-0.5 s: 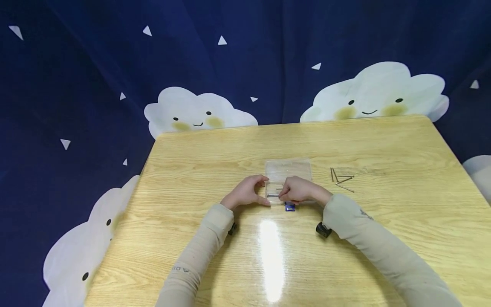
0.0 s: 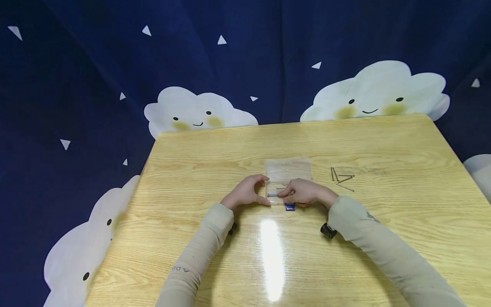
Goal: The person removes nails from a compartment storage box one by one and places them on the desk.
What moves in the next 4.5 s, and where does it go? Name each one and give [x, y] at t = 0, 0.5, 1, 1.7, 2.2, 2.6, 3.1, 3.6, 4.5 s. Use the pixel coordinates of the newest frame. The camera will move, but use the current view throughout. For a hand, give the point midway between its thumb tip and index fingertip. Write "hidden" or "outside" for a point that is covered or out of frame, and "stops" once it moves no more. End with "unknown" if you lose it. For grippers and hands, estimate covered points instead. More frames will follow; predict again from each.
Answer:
long dark nail: [273, 195] [274, 195] [274, 195] [274, 195] [273, 196] [273, 195] [283, 190] [296, 191] [323, 196]
right hand: [282, 199] [284, 202] [286, 200] [286, 201] [285, 201] [282, 199] [291, 195] [304, 197] [330, 200]

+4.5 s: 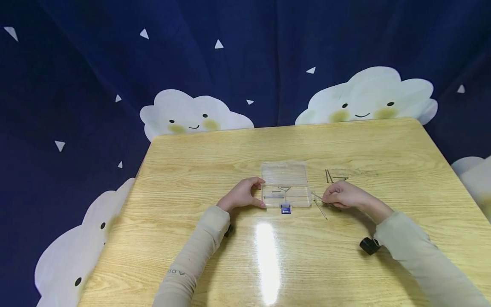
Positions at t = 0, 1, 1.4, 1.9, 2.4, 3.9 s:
long dark nail: [318, 197] [331, 204] [332, 205] [332, 205] [332, 205] hidden
right hand: [325, 201] [337, 205] [320, 195] [295, 193] [278, 197] [272, 199]

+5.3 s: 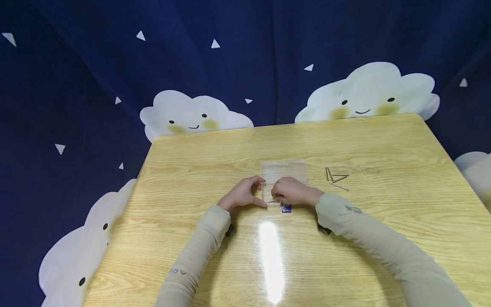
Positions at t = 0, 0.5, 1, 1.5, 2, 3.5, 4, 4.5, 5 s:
long silver nail: hidden [270, 195] [279, 187] [295, 189] [308, 193] [335, 197] [333, 200] [336, 201] hidden
right hand: [278, 201] [276, 196] [285, 190] [301, 191] [315, 196] [341, 201] [338, 201] [327, 190] [305, 184]

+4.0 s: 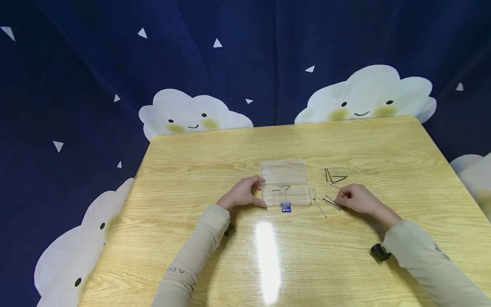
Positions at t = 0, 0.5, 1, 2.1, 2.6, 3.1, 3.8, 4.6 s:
right hand: [338, 201] [327, 191] [305, 184] [291, 188] [293, 190] [293, 189] [282, 191] [285, 193]

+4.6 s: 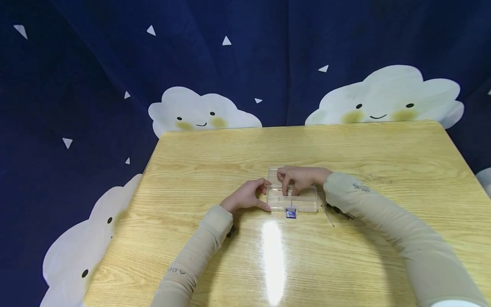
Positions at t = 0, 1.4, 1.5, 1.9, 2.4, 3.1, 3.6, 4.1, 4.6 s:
small thin nail: hidden [290, 192] [291, 192] [304, 194] [325, 194] [351, 176] [354, 172] stops
right hand: [291, 197] [293, 192] [294, 193] [308, 192] [331, 194] [352, 173] [355, 170] [345, 164] [315, 177]

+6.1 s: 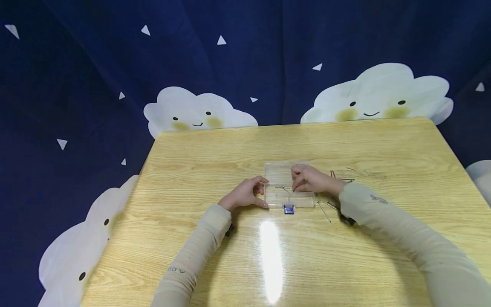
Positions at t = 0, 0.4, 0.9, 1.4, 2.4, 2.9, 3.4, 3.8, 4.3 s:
small silver nail: hidden hidden [291, 190] [294, 190] [297, 183] [317, 177] [340, 168] [347, 165] [344, 165]
right hand: [295, 191] [296, 192] [295, 189] [296, 191] [302, 181] [322, 174] [344, 165] [352, 161] [346, 160]

